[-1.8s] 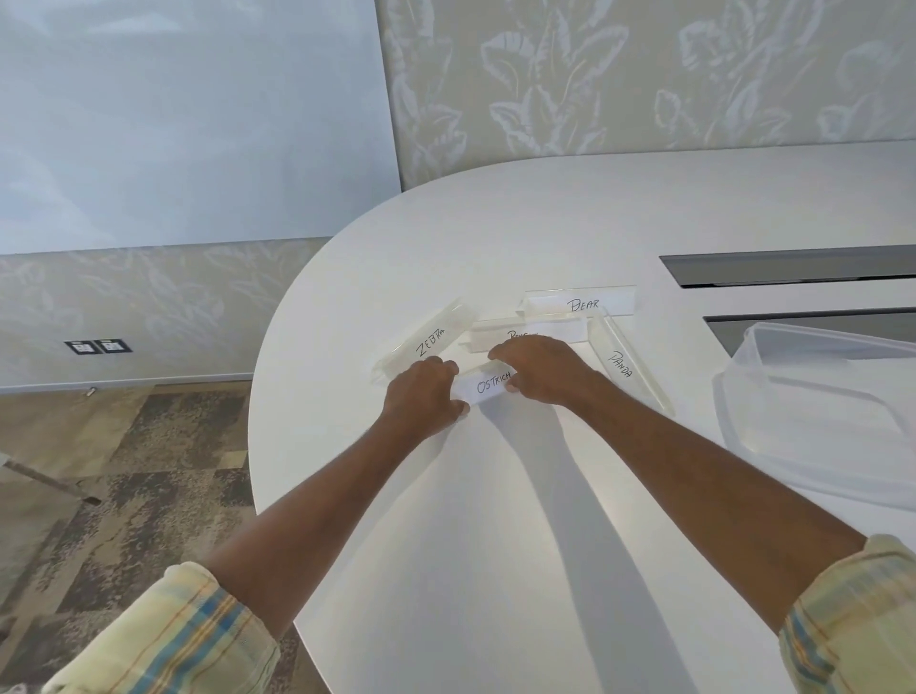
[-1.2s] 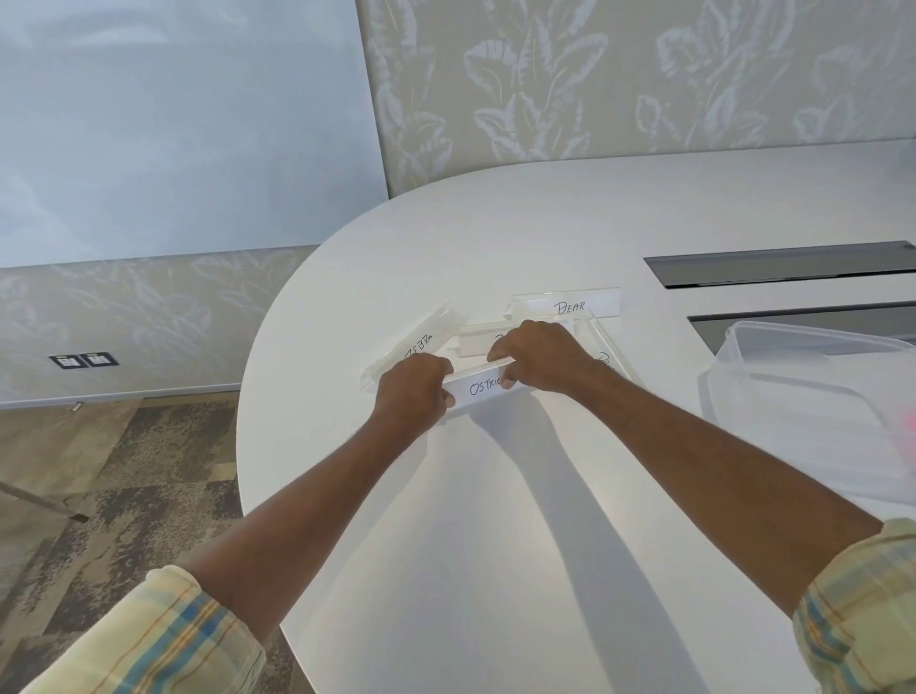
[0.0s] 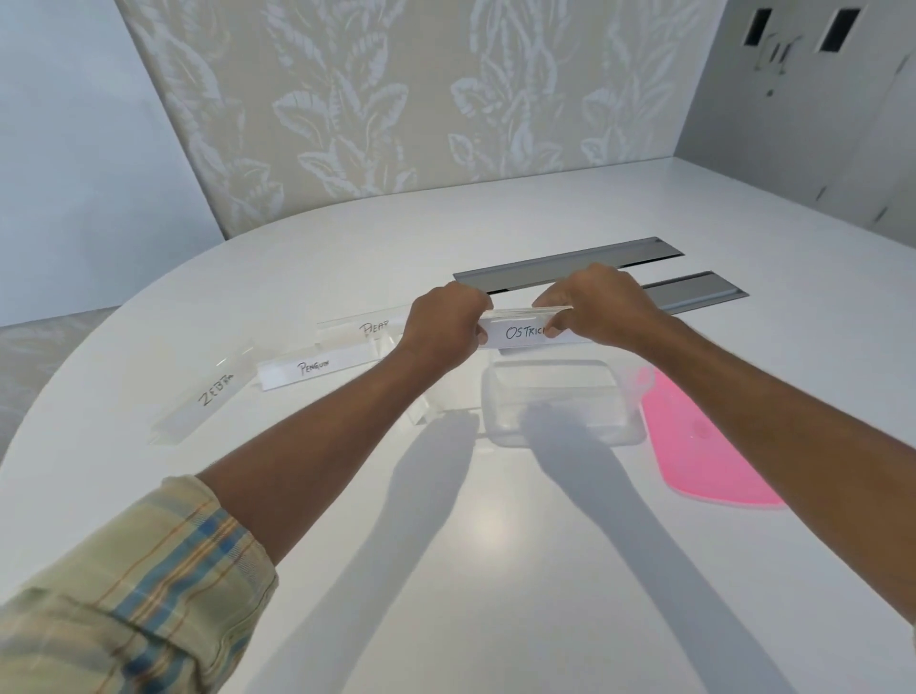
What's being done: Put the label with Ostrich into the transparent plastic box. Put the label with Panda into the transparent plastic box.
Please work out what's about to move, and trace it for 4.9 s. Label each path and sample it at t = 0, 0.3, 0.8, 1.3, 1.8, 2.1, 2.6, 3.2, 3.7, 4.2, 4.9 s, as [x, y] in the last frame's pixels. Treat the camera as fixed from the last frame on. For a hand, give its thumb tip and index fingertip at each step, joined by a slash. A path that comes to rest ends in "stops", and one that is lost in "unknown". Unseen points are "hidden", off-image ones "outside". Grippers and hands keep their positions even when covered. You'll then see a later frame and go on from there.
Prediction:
Ostrich label: [525, 331] [562, 339] [559, 365] [559, 373] stops
Panda label: [422, 401] [422, 401] [422, 401] [422, 401] [422, 401] [422, 401] [422, 401] [422, 401] [401, 374] [408, 378] [425, 379]
left hand: [472, 329]/[487, 314] [509, 334]/[523, 316] [511, 360]/[516, 347] [509, 363]/[515, 355] [507, 359]/[514, 354] [525, 357]/[526, 341] [441, 309]/[453, 302] [375, 353]/[393, 337] [373, 358]/[396, 336] [383, 366]/[405, 347] [381, 364]/[412, 356]
right hand: [557, 329]/[541, 310] [588, 340]/[577, 319] [583, 365]/[573, 346] [584, 372]/[580, 365] [579, 374]/[577, 360] [575, 358]/[574, 342] [531, 303]/[531, 297] [407, 367]/[418, 360] [394, 397]/[423, 393] [418, 399]/[435, 393] [439, 395]/[457, 391]

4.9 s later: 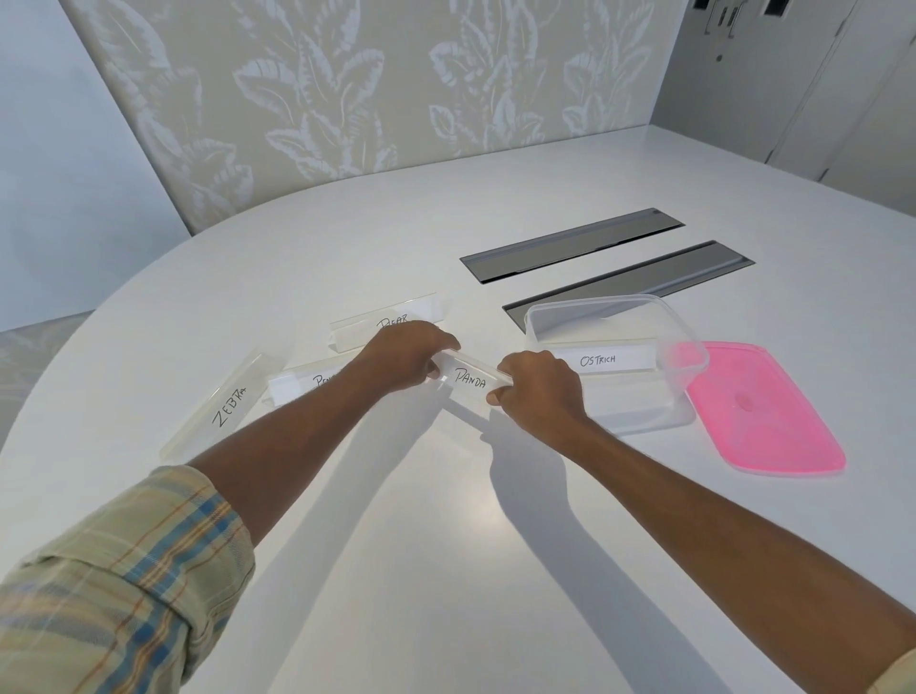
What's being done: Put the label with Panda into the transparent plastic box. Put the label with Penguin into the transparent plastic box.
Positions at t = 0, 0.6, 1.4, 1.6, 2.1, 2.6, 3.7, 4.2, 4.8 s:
Panda label: [471, 376] [494, 342] [629, 327] [633, 337] [622, 371] [617, 386] [623, 391] stops
Penguin label: [309, 382] [309, 382] [309, 382] [309, 382] [309, 382] [309, 382] [309, 382] [309, 382] [343, 375]
left hand: [420, 364]/[451, 352] [422, 330]/[460, 322] [581, 331]/[584, 305] [588, 343]/[587, 321] [581, 375]/[582, 355] [574, 385]/[576, 366] [484, 324]/[483, 327] [312, 361]/[310, 346] [285, 387]/[290, 351]
right hand: [491, 393]/[510, 387] [525, 357]/[534, 346] [662, 340]/[655, 313] [668, 350]/[658, 321] [657, 379]/[644, 359] [657, 364]/[633, 364] [567, 299]/[564, 303] [431, 335]/[428, 335] [380, 364]/[367, 338]

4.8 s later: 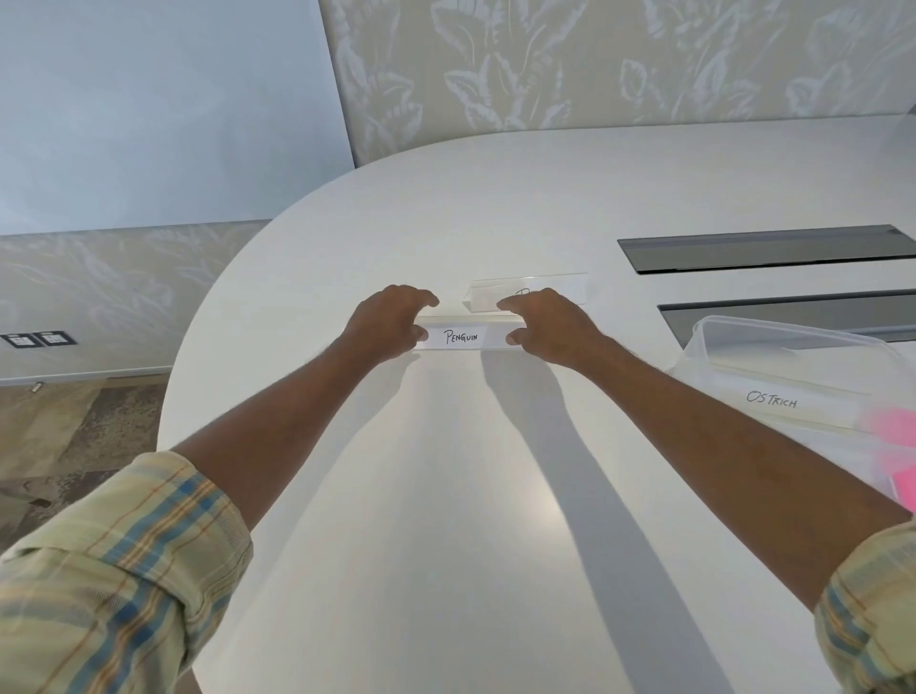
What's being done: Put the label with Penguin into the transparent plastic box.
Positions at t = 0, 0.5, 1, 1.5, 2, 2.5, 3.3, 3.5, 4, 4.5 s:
Penguin label: [465, 333] [467, 334] [483, 335] [560, 310] [712, 319] [808, 362] [785, 421] stops
left hand: [419, 333]/[431, 299] [412, 337]/[434, 322] [421, 330]/[451, 313] [489, 299]/[529, 280] [631, 298]/[676, 285] [731, 339]/[772, 321] [731, 410]/[749, 388] [726, 406]/[745, 394] [757, 412]/[760, 384] [704, 326]/[697, 313]
right hand: [515, 335]/[507, 305] [512, 331]/[504, 309] [536, 332]/[526, 320] [624, 311]/[614, 289] [785, 328]/[775, 300] [890, 382]/[880, 352] [868, 437]/[851, 408] [861, 438]/[843, 414] [856, 438]/[837, 406] [816, 340]/[819, 330]

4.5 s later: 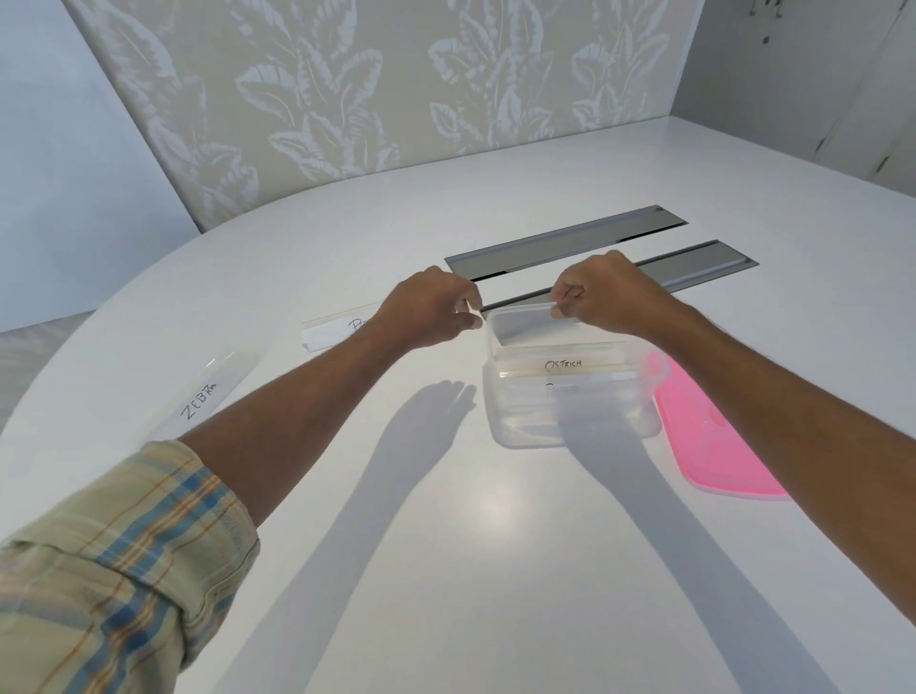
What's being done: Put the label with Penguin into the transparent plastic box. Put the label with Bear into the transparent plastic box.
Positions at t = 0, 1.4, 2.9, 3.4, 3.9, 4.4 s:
Bear label: [348, 328] [359, 321] [394, 298] [486, 292] [566, 313] [564, 342]
left hand: [469, 320]/[467, 310] [326, 337]/[328, 308] [346, 318]/[360, 291] [436, 310]/[451, 280] [513, 322]/[527, 297] [515, 351]/[527, 324]
right hand: [555, 311]/[556, 303] [398, 325]/[393, 301] [444, 297]/[430, 271] [539, 298]/[526, 266] [613, 322]/[601, 294] [610, 350]/[594, 323]

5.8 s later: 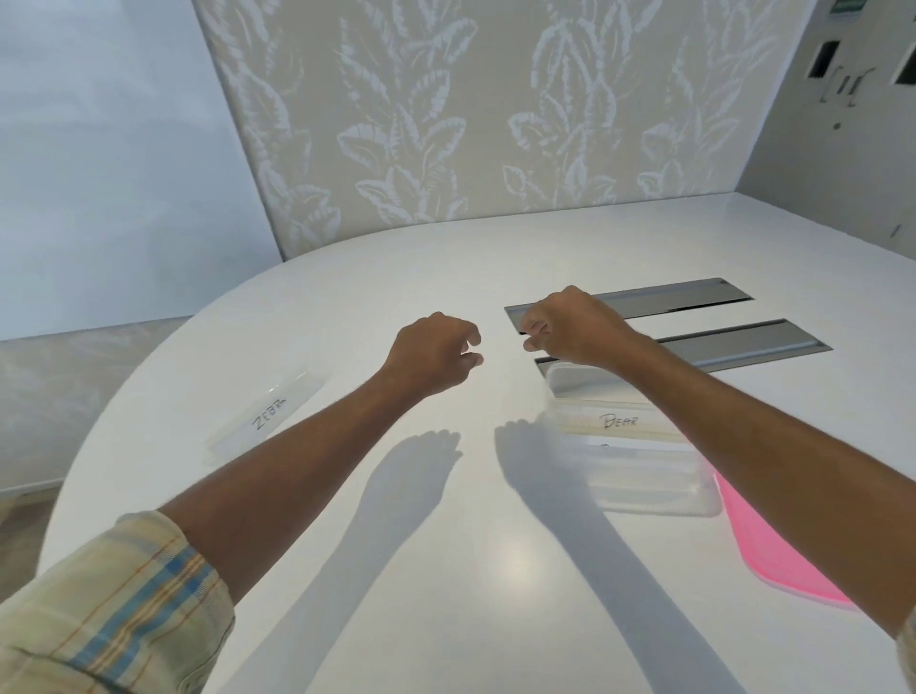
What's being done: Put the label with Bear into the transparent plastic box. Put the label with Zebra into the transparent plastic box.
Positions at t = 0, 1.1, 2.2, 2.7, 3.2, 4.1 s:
Zebra label: [266, 414] [260, 408] [265, 404] [344, 378] [462, 363] [643, 403]
left hand: [470, 354]/[468, 341] [262, 436]/[231, 425] [253, 427]/[246, 414] [321, 399]/[323, 381] [433, 375]/[439, 359] [594, 406]/[599, 387]
right hand: [527, 346]/[521, 334] [317, 401]/[285, 356] [323, 393]/[315, 387] [403, 378]/[389, 366] [520, 374]/[503, 352] [695, 424]/[673, 392]

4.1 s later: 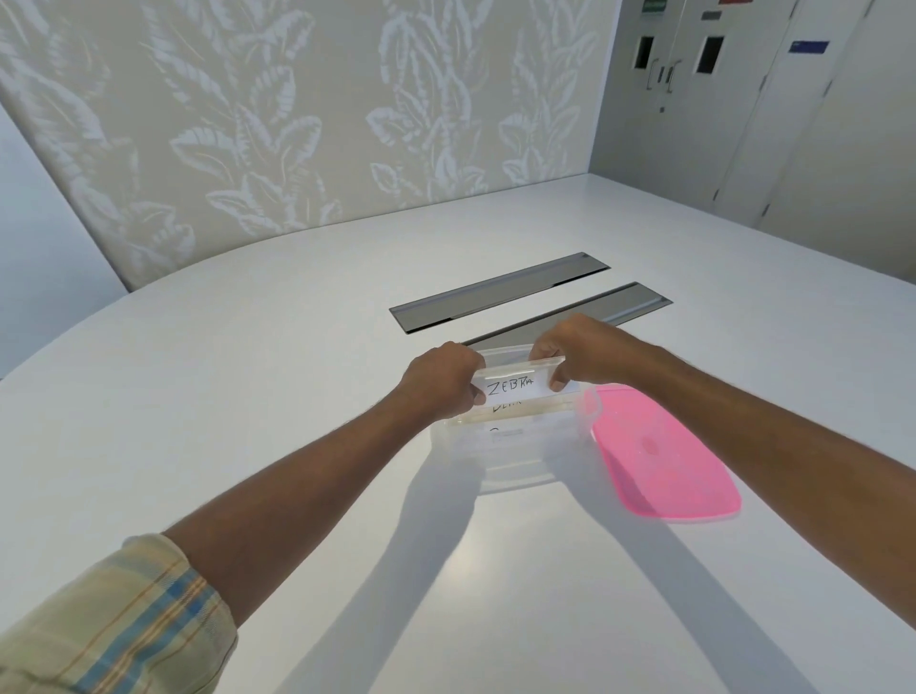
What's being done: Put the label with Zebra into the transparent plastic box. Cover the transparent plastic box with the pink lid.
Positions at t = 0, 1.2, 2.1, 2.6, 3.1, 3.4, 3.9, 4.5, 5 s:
Zebra label: [512, 384] [516, 426] [519, 431] stops
pink plastic lid: [655, 449] [655, 449] [655, 449] [655, 449] [655, 444] [676, 451] [705, 437] [756, 377] [614, 343]
left hand: [473, 394]/[476, 375] [474, 434]/[472, 422] [618, 376]/[615, 380] [700, 484]/[692, 469] [697, 516]/[694, 522] [716, 513]/[717, 518] [758, 474]/[756, 473] [761, 384]/[757, 380] [567, 323]/[566, 326]
right hand: [563, 392]/[541, 366] [561, 423]/[541, 404] [632, 381]/[633, 363] [706, 476]/[707, 456] [709, 480]/[708, 457] [729, 455]/[737, 442] [813, 405]/[756, 416] [745, 401]/[733, 395] [682, 377]/[674, 366]

